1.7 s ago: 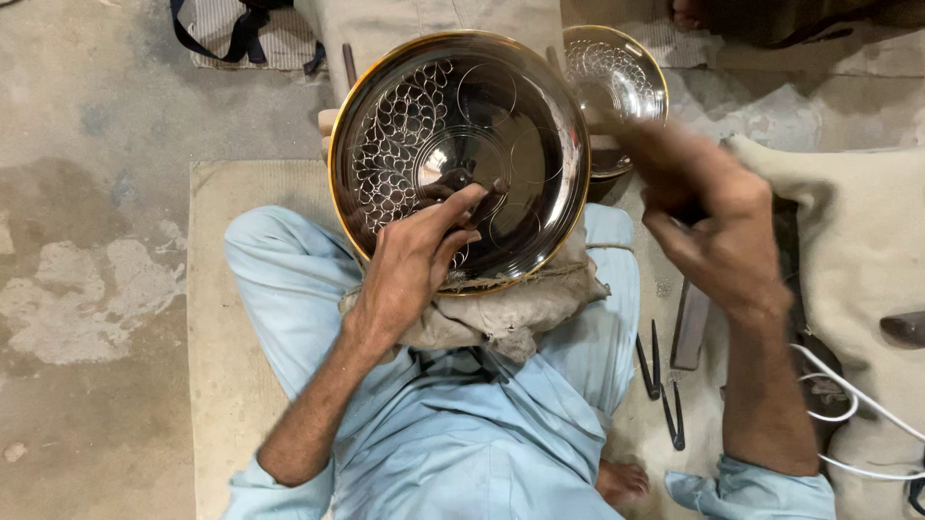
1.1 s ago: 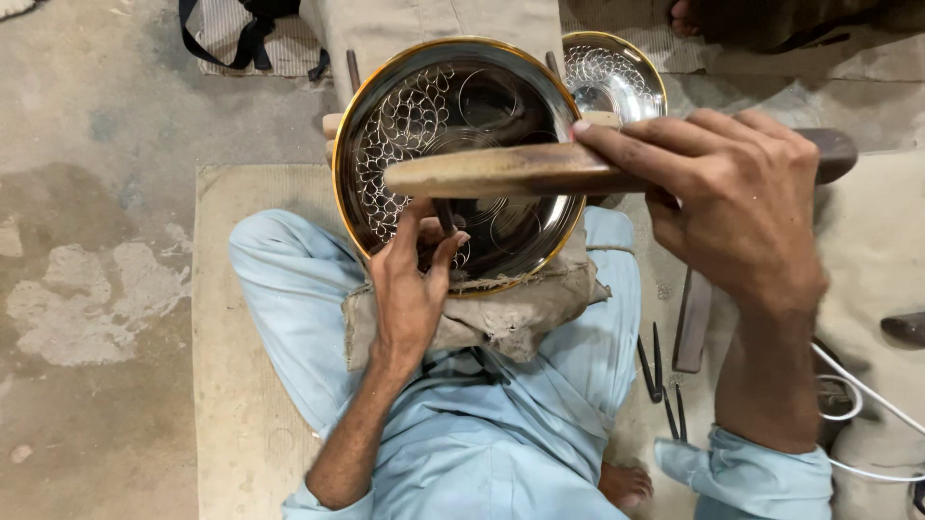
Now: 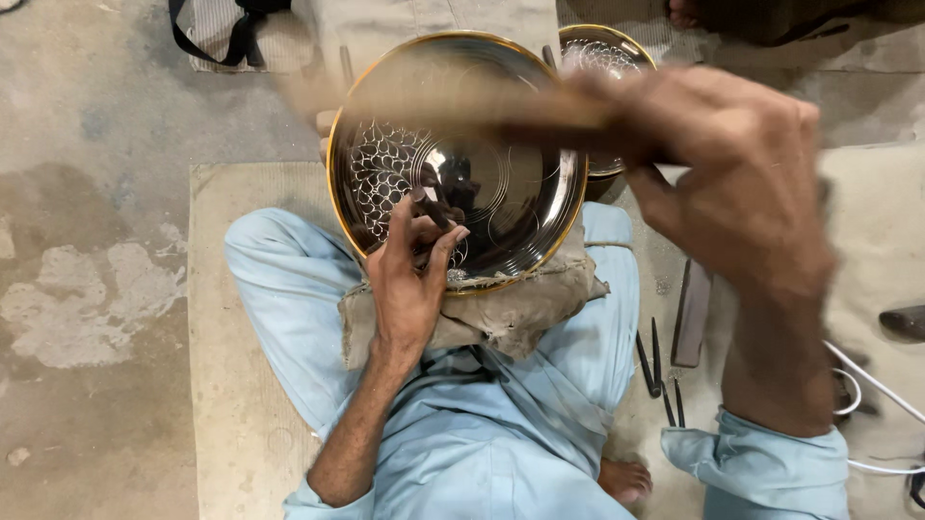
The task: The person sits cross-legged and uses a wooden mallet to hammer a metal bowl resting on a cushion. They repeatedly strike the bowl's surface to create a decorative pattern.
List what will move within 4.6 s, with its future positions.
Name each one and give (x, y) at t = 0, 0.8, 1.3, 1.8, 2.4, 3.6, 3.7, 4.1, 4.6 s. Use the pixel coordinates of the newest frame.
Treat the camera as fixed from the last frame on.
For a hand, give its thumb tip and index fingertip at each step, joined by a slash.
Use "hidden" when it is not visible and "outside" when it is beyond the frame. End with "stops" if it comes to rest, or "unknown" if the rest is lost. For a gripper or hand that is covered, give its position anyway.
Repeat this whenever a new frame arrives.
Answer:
long wooden mallet stick: (578, 118) (591, 132) (608, 139) (618, 161) (603, 207) (627, 255) (619, 238) (675, 270) (651, 248)
small dark metal chisel: (438, 214) (460, 209) (471, 207) (483, 212) (487, 221) (513, 233) (518, 230) (522, 246) (503, 227)
left hand: (455, 234)/(423, 193) (462, 237)/(453, 188) (467, 235)/(475, 187) (472, 241)/(479, 187) (475, 252)/(493, 198) (474, 248)/(522, 217) (478, 248)/(524, 213) (485, 244)/(531, 228) (467, 239)/(515, 205)
right hand: (619, 129)/(574, 77) (643, 161)/(630, 106) (636, 184)/(635, 129) (632, 205)/(634, 150) (652, 225)/(638, 182) (639, 277)/(644, 241) (653, 274)/(655, 229) (637, 270)/(659, 243) (631, 254)/(645, 211)

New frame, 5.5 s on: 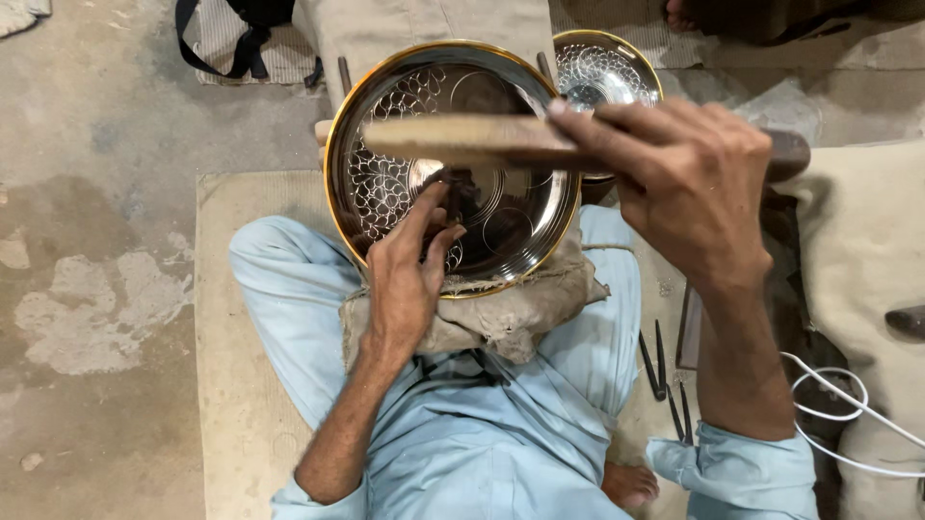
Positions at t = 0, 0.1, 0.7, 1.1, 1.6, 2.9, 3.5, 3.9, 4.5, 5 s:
long wooden mallet stick: (578, 146) (555, 120) (530, 105) (602, 149) (530, 128) (552, 88) (615, 173) (621, 177) (661, 228) (659, 292)
small dark metal chisel: (451, 207) (448, 202) (427, 209) (421, 212) (414, 220) (449, 201) (462, 211) (457, 203) (506, 224) (514, 249)
left hand: (447, 233)/(440, 181) (450, 234)/(434, 183) (442, 234)/(412, 188) (446, 228)/(413, 195) (447, 226)/(412, 204) (457, 228)/(438, 182) (462, 235)/(458, 186) (455, 226)/(450, 180) (463, 243)/(516, 204) (475, 236)/(530, 229)
right hand: (616, 146)/(567, 122) (611, 143)/(579, 98) (607, 133)/(567, 63) (633, 131)/(556, 110) (604, 129)/(538, 76) (622, 143)/(585, 87) (656, 181)/(613, 135) (674, 207)/(659, 144) (631, 251)/(661, 237) (636, 278)/(662, 269)

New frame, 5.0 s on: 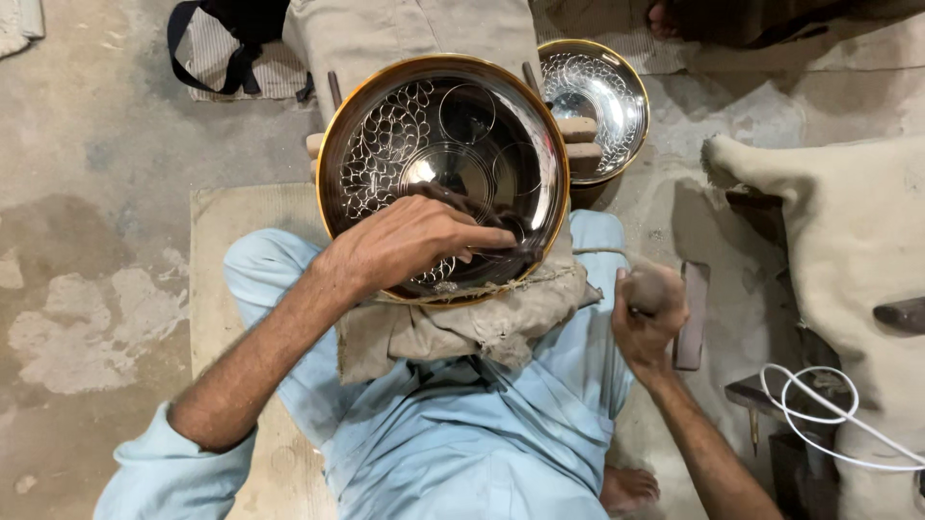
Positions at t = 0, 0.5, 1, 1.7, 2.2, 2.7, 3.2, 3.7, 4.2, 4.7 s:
long wooden mallet stick: (647, 289) (620, 260) (584, 266) (622, 159) (587, 141) (566, 125) (594, 126) (593, 125) (632, 94) (662, 168)
small dark metal chisel: (503, 250) (508, 244) (508, 249) (455, 195) (441, 194) (410, 202) (405, 207) (408, 204) (368, 200) (446, 204)
left hand: (464, 238)/(518, 229) (464, 236)/(516, 225) (457, 234)/(517, 231) (449, 228)/(447, 174) (442, 222)/(431, 174) (435, 220)/(398, 187) (434, 221)/(384, 179) (438, 222)/(400, 192) (394, 213)/(363, 182) (436, 240)/(444, 182)
right hand: (625, 276)/(649, 267) (621, 281)/(636, 269) (606, 282)/(609, 269) (616, 226)/(654, 169) (624, 178)/(604, 130) (609, 131)/(566, 76) (593, 120)/(526, 95) (563, 116)/(500, 89) (624, 171)/(659, 122) (598, 247)/(619, 218)

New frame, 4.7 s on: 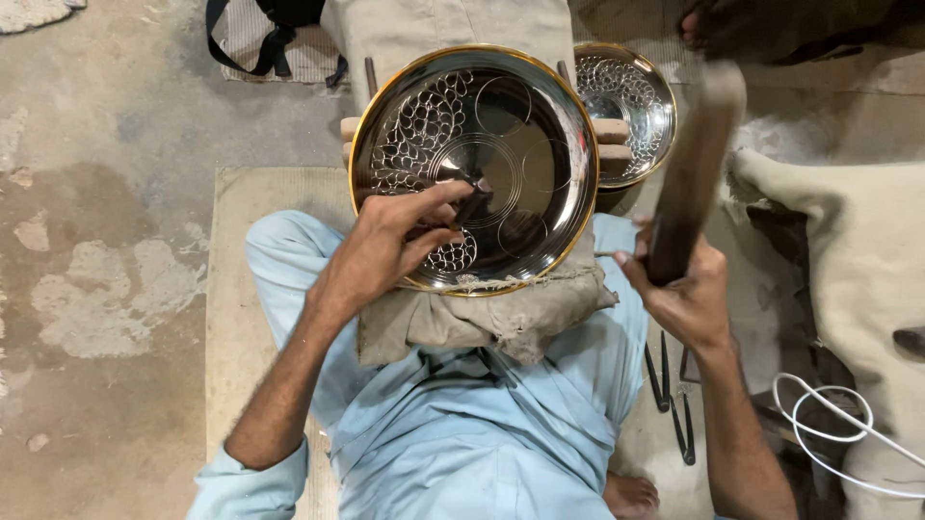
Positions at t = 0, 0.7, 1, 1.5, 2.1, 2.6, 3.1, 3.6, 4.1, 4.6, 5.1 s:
long wooden mallet stick: (688, 181) (604, 125) (577, 153) (548, 187) (619, 199) (608, 242) (605, 228) (611, 214) (619, 177) (593, 131) (611, 170)
small dark metal chisel: (468, 205) (444, 198) (442, 197) (432, 176) (509, 234) (510, 244) (506, 239) (496, 235) (480, 221) (450, 229) (459, 230)
left hand: (455, 240)/(467, 182) (453, 241)/(439, 171) (454, 231)/(432, 174) (449, 204)/(424, 151) (489, 266)/(514, 216) (491, 270)/(531, 221) (491, 266)/(523, 218) (487, 264)/(501, 214) (481, 258)/(477, 207) (472, 257)/(438, 205) (479, 258)/(449, 205)
right hand: (617, 257)/(640, 228) (574, 211)/(603, 163) (558, 239)/(585, 207) (552, 280)/(571, 234) (621, 264)/(651, 201) (648, 269)/(646, 228) (639, 255)/(642, 212) (650, 249)/(629, 195) (639, 219)/(621, 168) (635, 140)/(603, 91) (610, 183)/(573, 142)

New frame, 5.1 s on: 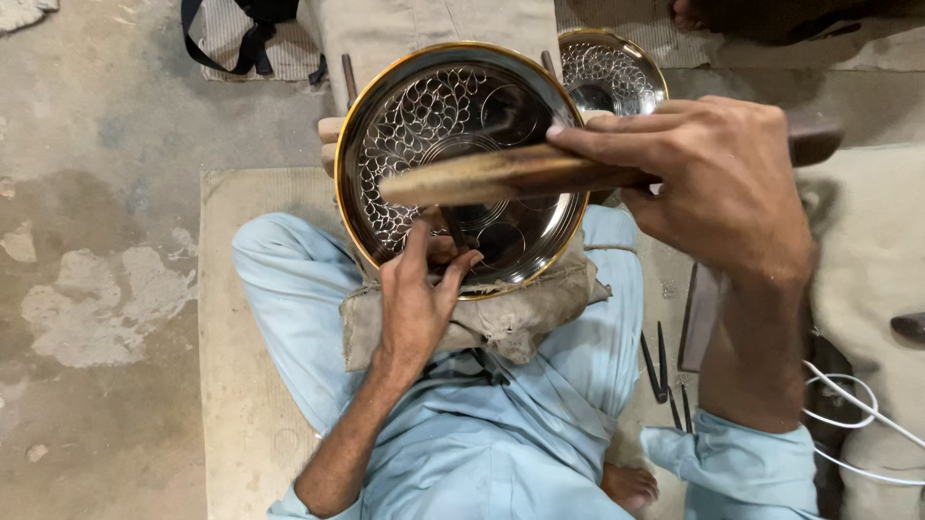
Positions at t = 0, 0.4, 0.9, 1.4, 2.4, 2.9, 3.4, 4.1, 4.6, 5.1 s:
long wooden mallet stick: (607, 165) (592, 103) (620, 147) (692, 193) (655, 285) (626, 203) (525, 113) (588, 168) (594, 173) (611, 192)
small dark metal chisel: (452, 228) (463, 218) (483, 229) (510, 246) (529, 270) (441, 222) (428, 231) (438, 229) (445, 228) (461, 233)
left hand: (473, 256)/(441, 202) (473, 255)/(455, 203) (483, 260)/(480, 204) (498, 273)/(519, 222) (490, 276)/(540, 248) (455, 253)/(435, 198) (452, 255)/(418, 210) (454, 255)/(426, 210) (459, 255)/(432, 207) (470, 263)/(454, 207)
right hand: (607, 178)/(567, 137) (652, 175)/(645, 88) (645, 212)/(653, 135) (653, 261)/(693, 210) (654, 304)/(679, 279) (645, 254)/(665, 203) (593, 166)/(579, 86) (578, 165)/(529, 138) (598, 182)/(549, 144) (634, 215)/(598, 164)

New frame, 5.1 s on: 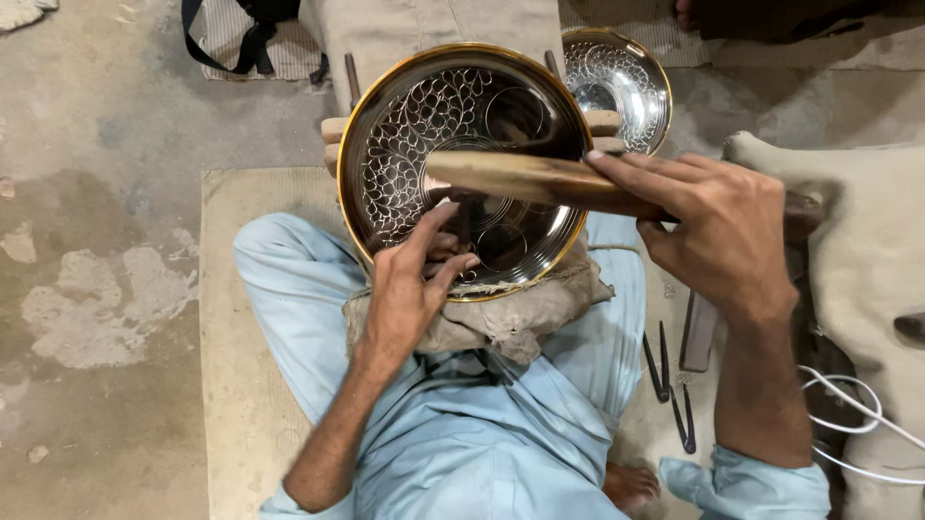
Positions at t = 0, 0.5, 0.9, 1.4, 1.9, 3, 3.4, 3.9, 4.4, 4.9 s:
long wooden mallet stick: (614, 189) (687, 206) (616, 244) (603, 196) (606, 165) (592, 163) (616, 167) (666, 255) (699, 219) (621, 157)
small dark metal chisel: (464, 231) (514, 252) (509, 251) (485, 235) (455, 222) (440, 227) (511, 242) (519, 252) (511, 244) (481, 228)
left hand: (473, 261)/(457, 205) (458, 269)/(516, 232) (451, 268)/(515, 230) (472, 262)/(486, 207) (455, 257)/(446, 206) (459, 247)/(431, 196) (474, 267)/(524, 220) (484, 261)/(533, 231) (471, 265)/(521, 220) (467, 252)/(483, 201)
right hand: (637, 212)/(602, 161) (638, 250)/(679, 212) (630, 266)/(646, 236) (643, 230)/(638, 182) (623, 176)/(582, 142) (609, 176)/(582, 124) (621, 243)/(665, 187) (634, 272)/(651, 248) (624, 263)/(643, 250) (623, 216)/(659, 163)

